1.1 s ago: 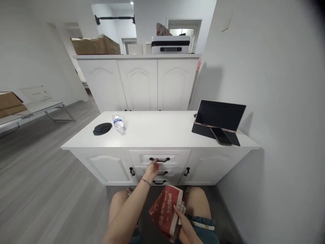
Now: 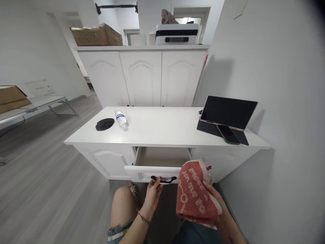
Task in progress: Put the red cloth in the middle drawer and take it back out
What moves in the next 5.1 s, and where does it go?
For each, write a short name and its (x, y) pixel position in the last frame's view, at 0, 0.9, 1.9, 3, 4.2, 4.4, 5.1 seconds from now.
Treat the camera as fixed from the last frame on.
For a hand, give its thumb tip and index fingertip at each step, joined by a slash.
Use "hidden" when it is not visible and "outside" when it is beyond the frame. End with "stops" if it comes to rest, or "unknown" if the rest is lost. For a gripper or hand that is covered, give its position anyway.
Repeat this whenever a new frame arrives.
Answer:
red patterned cloth: hidden (149, 169) (149, 156) (171, 154) (164, 178) (161, 176) (150, 170)
white drawer with black handle: (164, 175) (163, 190) (164, 199) stops
left hand: (160, 178)/(156, 181) (161, 193)/(158, 193) (159, 201)/(157, 204) stops

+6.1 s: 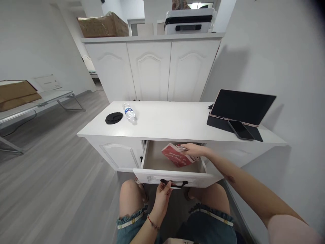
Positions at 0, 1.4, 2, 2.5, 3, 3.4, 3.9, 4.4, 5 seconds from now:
red patterned cloth: (178, 155) (159, 162) (156, 169) (177, 169) (196, 172) (198, 173) (189, 176) (180, 177) (153, 176)
white drawer with black handle: (174, 180) hidden (175, 167) stops
right hand: (182, 153)/(177, 150) (162, 175)/(155, 170) (159, 177)/(155, 173) (184, 180)/(176, 172) (201, 184)/(196, 174) (193, 180)/(193, 174) (179, 176)/(179, 175) (172, 178)/(172, 175) (159, 175)/(159, 182)

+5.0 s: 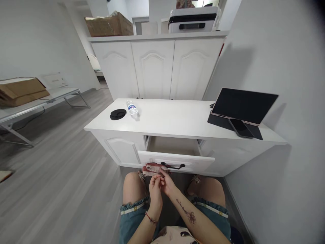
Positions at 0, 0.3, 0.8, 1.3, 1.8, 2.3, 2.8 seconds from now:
red patterned cloth: (154, 169) (150, 166) (158, 163) (182, 166) (199, 167) (198, 169) (188, 178)
white drawer with black handle: (174, 163) (174, 163) (174, 163) (174, 162) (174, 161) (174, 161) (173, 155)
left hand: (161, 177)/(160, 177) (152, 179)/(152, 181) (158, 178)/(157, 180) (167, 169)/(166, 168) (170, 166)/(167, 168) (170, 165)/(167, 167) (171, 159)/(167, 161)
right hand: (159, 169)/(160, 174) (158, 166)/(155, 164) (169, 169)/(168, 162) (191, 171)/(192, 164) (207, 172)/(210, 166) (208, 175)/(210, 171) (193, 180)/(193, 177)

